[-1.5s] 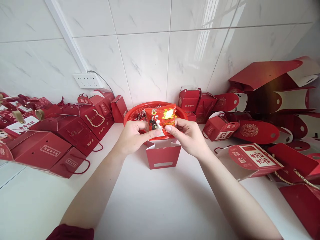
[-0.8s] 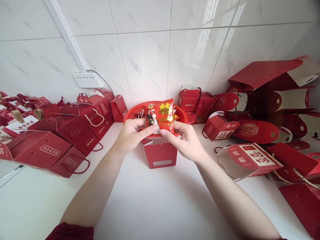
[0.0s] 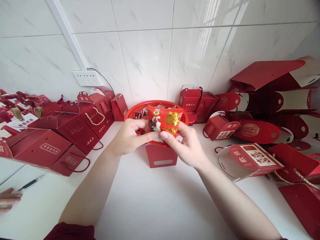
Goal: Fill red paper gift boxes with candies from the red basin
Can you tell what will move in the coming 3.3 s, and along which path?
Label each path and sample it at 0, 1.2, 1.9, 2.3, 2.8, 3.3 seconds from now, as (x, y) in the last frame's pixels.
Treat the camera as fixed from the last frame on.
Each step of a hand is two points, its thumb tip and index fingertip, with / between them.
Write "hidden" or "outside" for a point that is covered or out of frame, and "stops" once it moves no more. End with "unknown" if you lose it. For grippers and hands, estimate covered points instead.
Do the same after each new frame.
large bride-and-groom candy packet: (164, 122) (164, 137) (168, 129) (169, 127) (186, 115) (164, 131)
left hand: (160, 136)/(160, 133) (168, 143)/(161, 145) (164, 139)/(154, 145) (164, 135)/(154, 143) (160, 142)/(160, 143) (156, 140)/(157, 147)
right hand: (163, 132)/(164, 134) (167, 130)/(163, 132) (169, 128)/(164, 133) (168, 126)/(165, 132) (182, 116)/(179, 114) (169, 138)/(169, 140)

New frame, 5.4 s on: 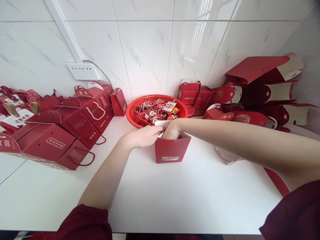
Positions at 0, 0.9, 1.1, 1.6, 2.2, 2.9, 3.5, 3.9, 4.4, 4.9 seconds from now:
left hand: (162, 135)/(168, 136) (162, 140)/(166, 145) unknown

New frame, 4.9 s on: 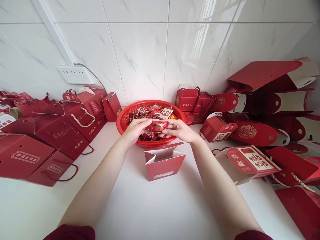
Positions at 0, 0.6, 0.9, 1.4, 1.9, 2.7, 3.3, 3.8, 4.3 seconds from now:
small red wrapped candy: (160, 125) (161, 123) (160, 124) (159, 124) (184, 129) hidden hidden hidden hidden
small red and white wrapped candy: hidden hidden hidden hidden hidden hidden hidden (148, 133) (156, 125)
left hand: (153, 120)/(158, 119) (157, 125)/(158, 122) (153, 120)/(158, 121) (160, 132)/(157, 106) (158, 148)/(162, 154) (156, 140)/(147, 152) (142, 118)/(145, 115) (145, 137)/(152, 130) (156, 129)/(153, 128)
right hand: (163, 132)/(156, 122) (165, 127)/(163, 123) (166, 126)/(168, 125) (161, 130)/(159, 113) (190, 123)/(193, 122) (164, 148)/(160, 161) (177, 121)/(177, 128) (161, 131)/(162, 136) (161, 125)/(159, 123)

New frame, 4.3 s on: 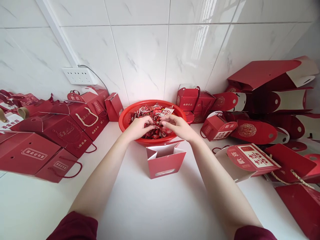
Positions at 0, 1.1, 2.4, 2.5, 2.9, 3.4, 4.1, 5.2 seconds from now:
small red and white wrapped candy: (157, 124) (161, 123) (159, 122) (155, 123) (155, 122) (155, 124) (158, 126) (182, 143)
left hand: (157, 127)/(154, 127) (157, 124)/(158, 121) (156, 120)/(158, 117) (152, 115)/(160, 118) (152, 122)/(158, 118) (153, 123)/(159, 118) (155, 126)/(160, 117) (160, 154)/(165, 152)
right hand: (162, 124)/(160, 121) (165, 125)/(162, 125) (167, 123)/(162, 122) (166, 125)/(158, 122) (167, 122)/(163, 123) (167, 121)/(164, 122) (162, 133)/(157, 123) (188, 151)/(187, 145)

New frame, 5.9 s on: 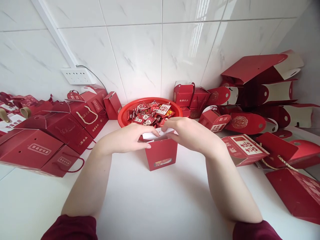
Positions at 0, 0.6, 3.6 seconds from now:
red gift box with window: (161, 151) (159, 150) (113, 115)
left hand: (151, 144)/(160, 139) (154, 139)/(153, 138) (113, 112)/(113, 117)
right hand: (171, 132)/(165, 134) (169, 135)/(164, 136) (162, 138)/(163, 140)

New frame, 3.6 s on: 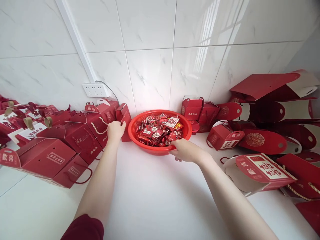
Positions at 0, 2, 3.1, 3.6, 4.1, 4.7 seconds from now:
red gift box with window: (125, 125) (133, 105) stops
red basin of candies: (159, 131) (158, 124) hidden (156, 126) (159, 120) (159, 120)
red gift box with window: (261, 85) (261, 85) (260, 79) (266, 67) (191, 147) (180, 161)
right hand: (173, 151)/(174, 154) (172, 150)/(170, 154) (271, 85)/(265, 83) (275, 67)/(264, 59) (222, 101)/(217, 109) (177, 136)/(171, 139)

